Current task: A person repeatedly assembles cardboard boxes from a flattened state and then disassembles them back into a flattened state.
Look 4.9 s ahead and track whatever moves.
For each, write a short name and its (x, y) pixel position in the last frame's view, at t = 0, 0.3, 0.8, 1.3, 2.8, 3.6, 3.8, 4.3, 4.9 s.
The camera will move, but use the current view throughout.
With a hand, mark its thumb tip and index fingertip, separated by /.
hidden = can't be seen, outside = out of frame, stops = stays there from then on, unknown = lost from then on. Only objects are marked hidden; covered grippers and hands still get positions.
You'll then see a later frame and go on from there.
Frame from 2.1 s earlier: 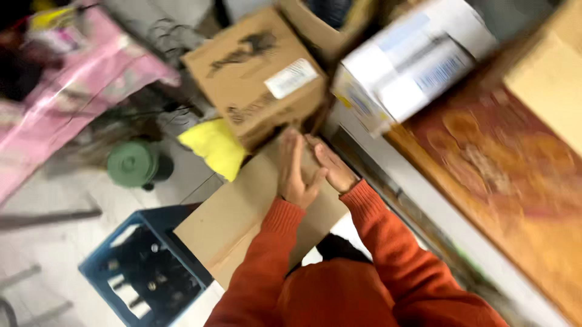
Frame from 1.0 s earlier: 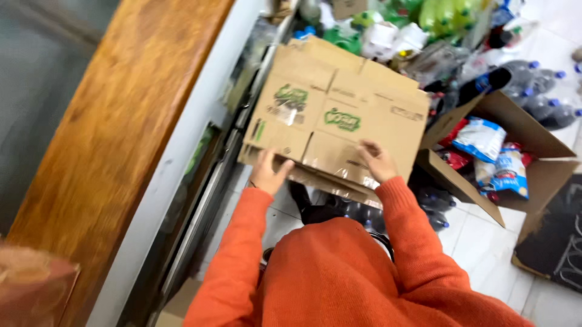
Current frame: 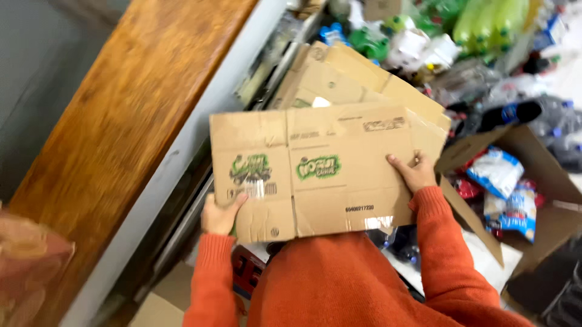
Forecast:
brown cardboard box with green Mogul logo: (314, 173) (236, 238) outside outside outside outside outside outside outside
left hand: (248, 196)/(226, 199) (200, 279)/(201, 291) outside outside outside outside outside outside outside
right hand: (391, 155)/(405, 156) (302, 166)/(318, 154) (198, 250)/(201, 225) outside/(148, 319) outside outside outside outside outside

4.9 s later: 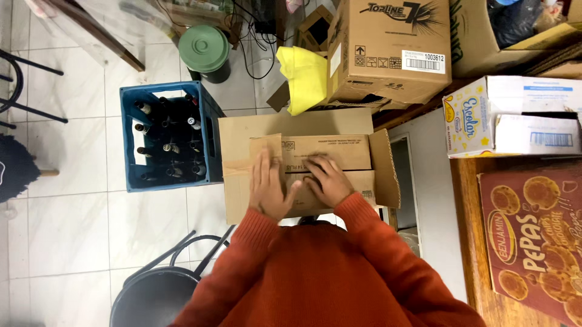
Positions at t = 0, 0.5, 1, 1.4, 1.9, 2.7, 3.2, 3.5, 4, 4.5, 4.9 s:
brown cardboard box with green Mogul logo: (320, 173) (326, 174) (322, 172) (316, 172) (310, 170) (311, 175) (311, 174) (311, 173) (312, 173) (300, 167) (300, 165)
left hand: (301, 181)/(279, 157) (342, 180)/(325, 147) (353, 141)/(349, 128) (355, 140)/(343, 134) (238, 127)/(264, 135) (304, 165)/(290, 161) (306, 155)/(292, 155) (280, 175)/(262, 130) (275, 183)/(251, 153) (202, 168)/(231, 175) (273, 199)/(241, 167)
right hand: (304, 179)/(301, 162) (380, 152)/(382, 150) (378, 176)/(379, 146) (337, 188)/(333, 169) (334, 184)/(331, 164) (304, 175)/(308, 182) (291, 198)/(298, 188) (310, 180)/(321, 157) (342, 172)/(369, 162) (394, 157)/(363, 160) (363, 172)/(367, 167)

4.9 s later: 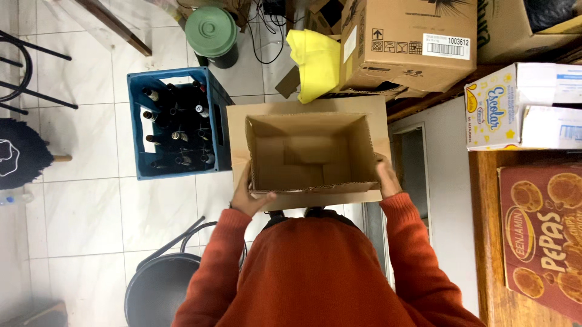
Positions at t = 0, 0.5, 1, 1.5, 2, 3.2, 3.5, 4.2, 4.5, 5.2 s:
left hand: (283, 192)/(250, 157) (281, 192)/(251, 161) (268, 181)/(256, 189) (260, 188)/(260, 188) (309, 163)/(295, 142) (326, 134)/(323, 122) (325, 127)/(321, 118) (325, 133)/(321, 120) (327, 160)/(324, 143) (313, 175)/(297, 167)
right hand: (377, 165)/(380, 159) (320, 207)/(320, 164) (334, 180)/(345, 138) (329, 170)/(333, 150) (360, 157)/(355, 154) (370, 177)/(363, 159) (368, 174)/(357, 162) (343, 181)/(344, 160) (329, 185)/(333, 162) (303, 185)/(301, 167)

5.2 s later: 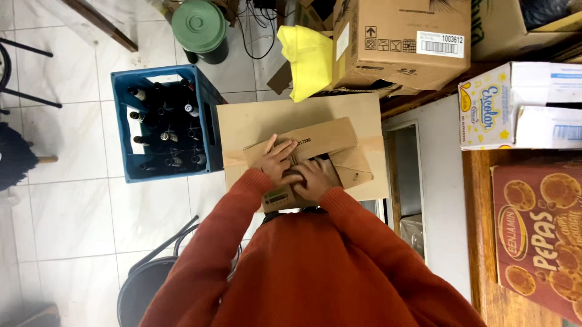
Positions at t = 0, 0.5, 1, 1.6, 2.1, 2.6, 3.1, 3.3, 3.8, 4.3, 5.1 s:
brown cardboard box with green Mogul logo: (309, 163) (314, 165) (310, 166) (307, 167) (315, 167) (327, 169) (427, 285) outside outside outside outside
left hand: (304, 176)/(287, 167) (294, 138)/(283, 146) (294, 143)/(282, 150) (272, 163)/(239, 154) (280, 171)/(252, 148) (275, 166)/(261, 142) (365, 260)/(384, 206) outside/(449, 287) outside outside outside
right hand: (293, 185)/(291, 167) (304, 169)/(318, 182) (295, 201)/(313, 202) (322, 162)/(338, 145) (339, 159)/(365, 153) (392, 196)/(386, 181) outside outside outside outside outside

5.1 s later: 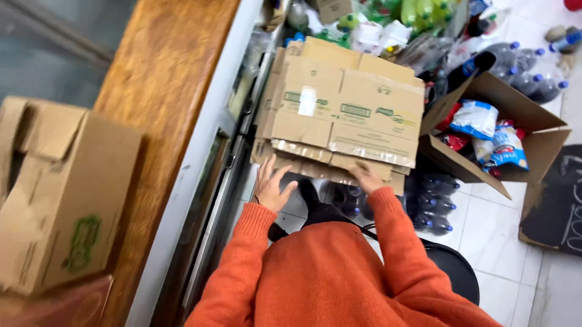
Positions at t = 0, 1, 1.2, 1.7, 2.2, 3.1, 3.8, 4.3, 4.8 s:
brown cardboard box with green Dia mayonnaise print: (347, 111) (349, 111) (345, 116) (297, 170) (233, 326) outside outside outside outside
left hand: (296, 181)/(289, 166) (301, 138)/(272, 137) (293, 140)/(269, 143) (286, 238)/(238, 226) outside outside outside outside outside
right hand: (345, 165)/(355, 160) (397, 129)/(421, 128) (403, 117)/(419, 125) (355, 117)/(373, 110) (228, 227)/(238, 214) outside outside outside outside

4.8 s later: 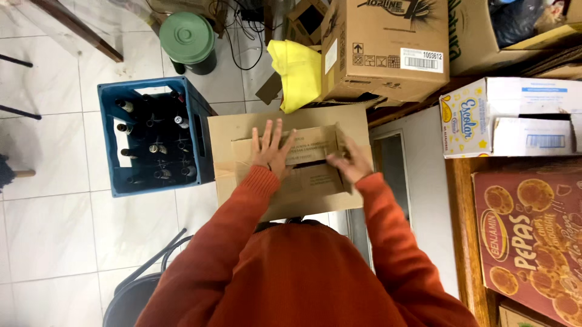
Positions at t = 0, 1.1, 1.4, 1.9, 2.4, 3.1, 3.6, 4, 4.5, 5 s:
brown cardboard box with green Dia mayonnaise print: (293, 168) (292, 168) (287, 170) (287, 169) (286, 166) (283, 165) (295, 165) (295, 167) (292, 174) (289, 181)
left hand: (292, 170)/(296, 129) (308, 135)/(291, 119) (272, 177)/(276, 170) (261, 176)/(258, 162) (277, 159)/(273, 144) (264, 176)/(227, 157) (219, 172)/(230, 166) (268, 197)/(240, 170) (252, 189)/(242, 180) (249, 192)/(239, 184)
right hand: (338, 150)/(347, 128) (313, 178)/(307, 164) (303, 195)/(301, 163) (274, 189)/(289, 185) (283, 209)/(297, 203) (317, 157)/(333, 144) (380, 151)/(357, 145) (361, 158)/(352, 164) (287, 179)/(306, 128) (327, 164)/(334, 147)

